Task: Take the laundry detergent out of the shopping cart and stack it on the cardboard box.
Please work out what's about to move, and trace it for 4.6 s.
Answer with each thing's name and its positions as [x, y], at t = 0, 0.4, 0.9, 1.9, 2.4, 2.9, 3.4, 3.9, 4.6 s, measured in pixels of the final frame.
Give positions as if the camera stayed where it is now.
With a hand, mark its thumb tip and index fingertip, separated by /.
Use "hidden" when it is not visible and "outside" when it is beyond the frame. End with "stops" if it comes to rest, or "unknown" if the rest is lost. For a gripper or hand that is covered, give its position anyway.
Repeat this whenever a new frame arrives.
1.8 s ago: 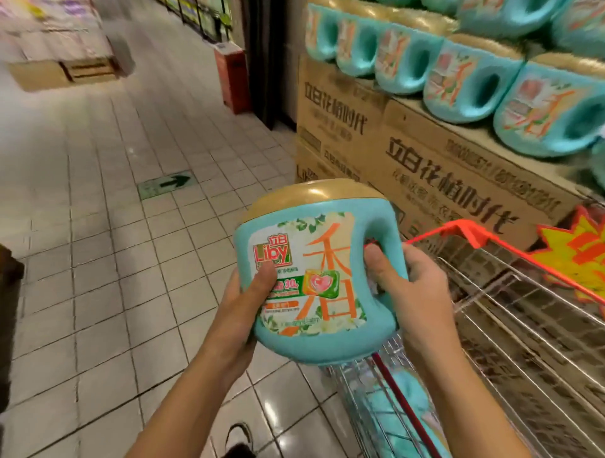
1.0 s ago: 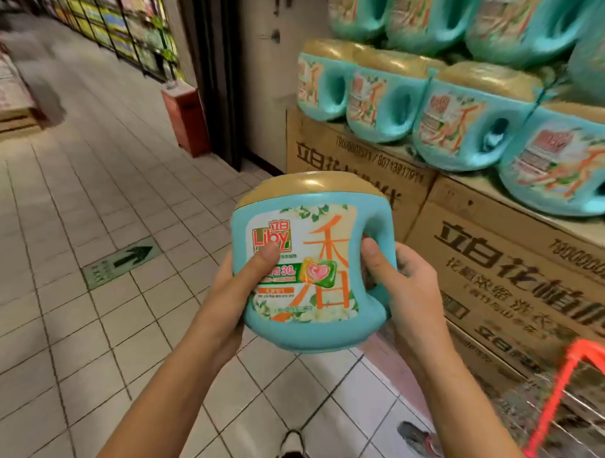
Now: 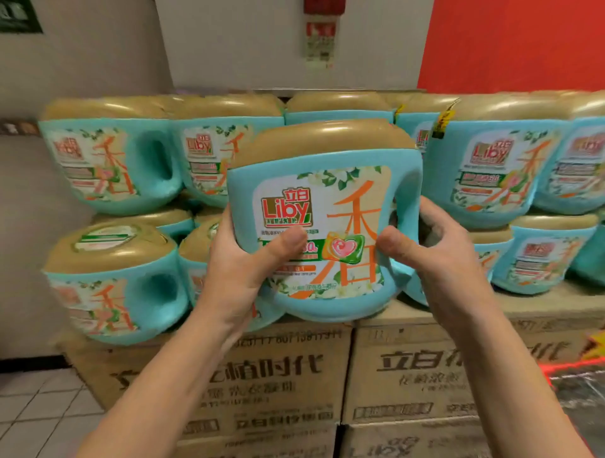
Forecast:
teal detergent jug with gold lid: [324, 220] [349, 161] [354, 165] [363, 166] [360, 166] [360, 166] hidden hidden hidden
left hand: [310, 243]/[280, 203] [332, 166]/[302, 134] [345, 171]/[309, 138] [352, 169]/[320, 155] [330, 214]/[306, 190] outside outside outside outside
right hand: [375, 236]/[374, 198] [383, 171]/[400, 139] [387, 195]/[408, 178] [366, 245]/[400, 219] [403, 262]/[419, 244] outside outside unknown

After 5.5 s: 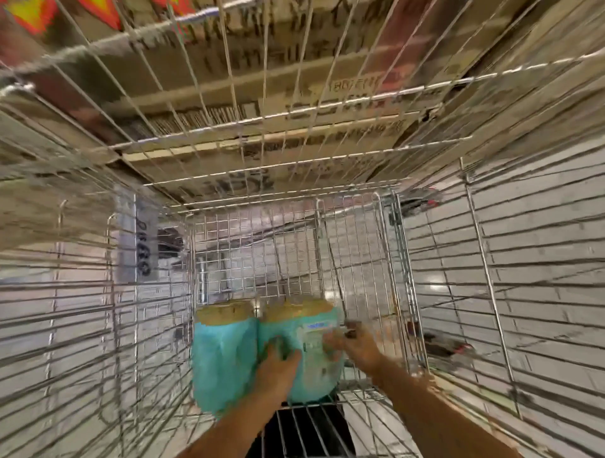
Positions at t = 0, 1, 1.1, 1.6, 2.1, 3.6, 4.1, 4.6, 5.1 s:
teal detergent jug with gold lid: [301, 349] [313, 298] [318, 276] hidden hidden hidden hidden hidden hidden
left hand: [295, 344]/[280, 338] [311, 259]/[284, 272] [310, 239]/[277, 256] unknown
right hand: [328, 345]/[334, 334] [340, 303]/[335, 286] [356, 300]/[351, 264] unknown

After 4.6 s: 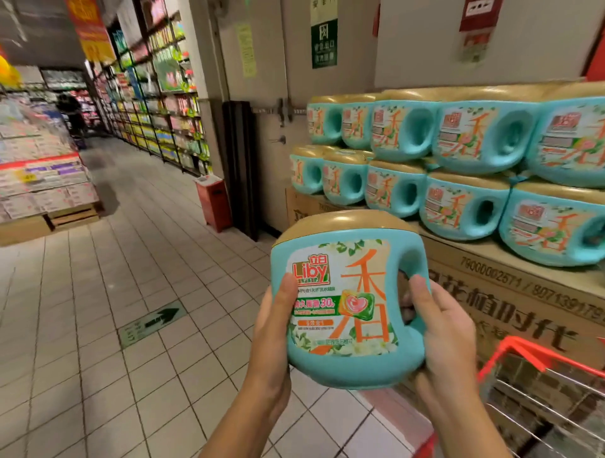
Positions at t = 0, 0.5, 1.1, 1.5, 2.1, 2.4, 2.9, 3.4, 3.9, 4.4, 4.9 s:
teal detergent jug with gold lid: [350, 299] [328, 236] [347, 178] [365, 158] [397, 152] [401, 151] [399, 149] [389, 139] stops
left hand: [295, 280]/[309, 273] [266, 198]/[274, 200] [292, 143]/[296, 140] [303, 130]/[307, 124] [320, 129]/[330, 116] [322, 129]/[330, 119] [326, 129]/[330, 123] [322, 180]/[323, 174] [336, 289]/[339, 287] [430, 377]/[439, 377] outside
right hand: [406, 280]/[396, 287] [336, 201]/[336, 204] [336, 136]/[346, 139] [312, 125]/[334, 120] [326, 135]/[357, 124] [332, 156]/[357, 152] [336, 168]/[360, 161] [344, 211]/[340, 204] [377, 355]/[375, 345] outside outside

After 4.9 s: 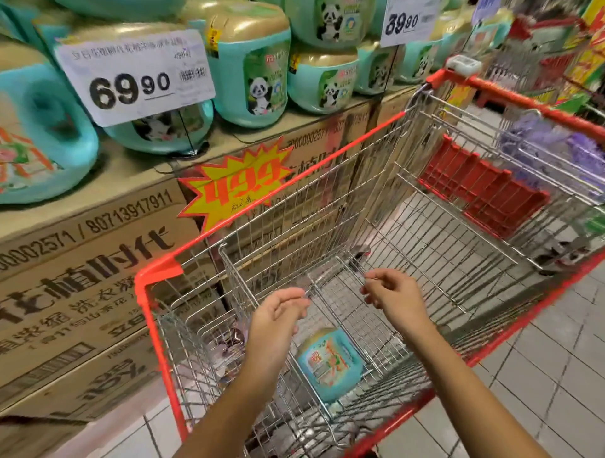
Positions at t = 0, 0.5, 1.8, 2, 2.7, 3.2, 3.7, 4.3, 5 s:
teal detergent jug with gold lid: [330, 363] [330, 363] [330, 315] [327, 279] [340, 155] [221, 243] hidden hidden hidden
left hand: [304, 303]/[308, 293] [318, 300]/[324, 300] [307, 304]/[312, 313] [302, 274]/[306, 281] [303, 142]/[265, 146] [162, 271]/[60, 274] unknown
right hand: [369, 284]/[363, 280] [353, 283]/[353, 288] [342, 292]/[344, 305] [345, 258]/[346, 268] [379, 123]/[383, 152] [261, 147]/[281, 194] unknown

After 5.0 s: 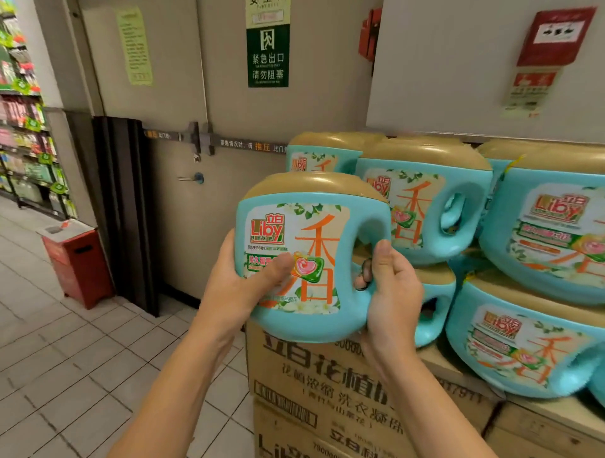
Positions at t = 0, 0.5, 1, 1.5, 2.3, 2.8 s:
teal detergent jug with gold lid: [425, 198] [425, 198] [425, 198] [412, 202] [410, 199] [406, 199]
teal detergent jug with gold lid: [312, 257] [275, 202] [294, 189] [301, 186] stops
left hand: [297, 258]/[275, 231] [243, 196]/[251, 182] [269, 185]/[273, 169] [277, 186]/[277, 166] [278, 193]/[266, 173] [268, 224]/[256, 203]
right hand: [381, 242]/[364, 265] [297, 195]/[303, 197] [301, 191]/[325, 185] [371, 235]/[432, 222] [374, 237]/[441, 216] [400, 255]/[434, 238]

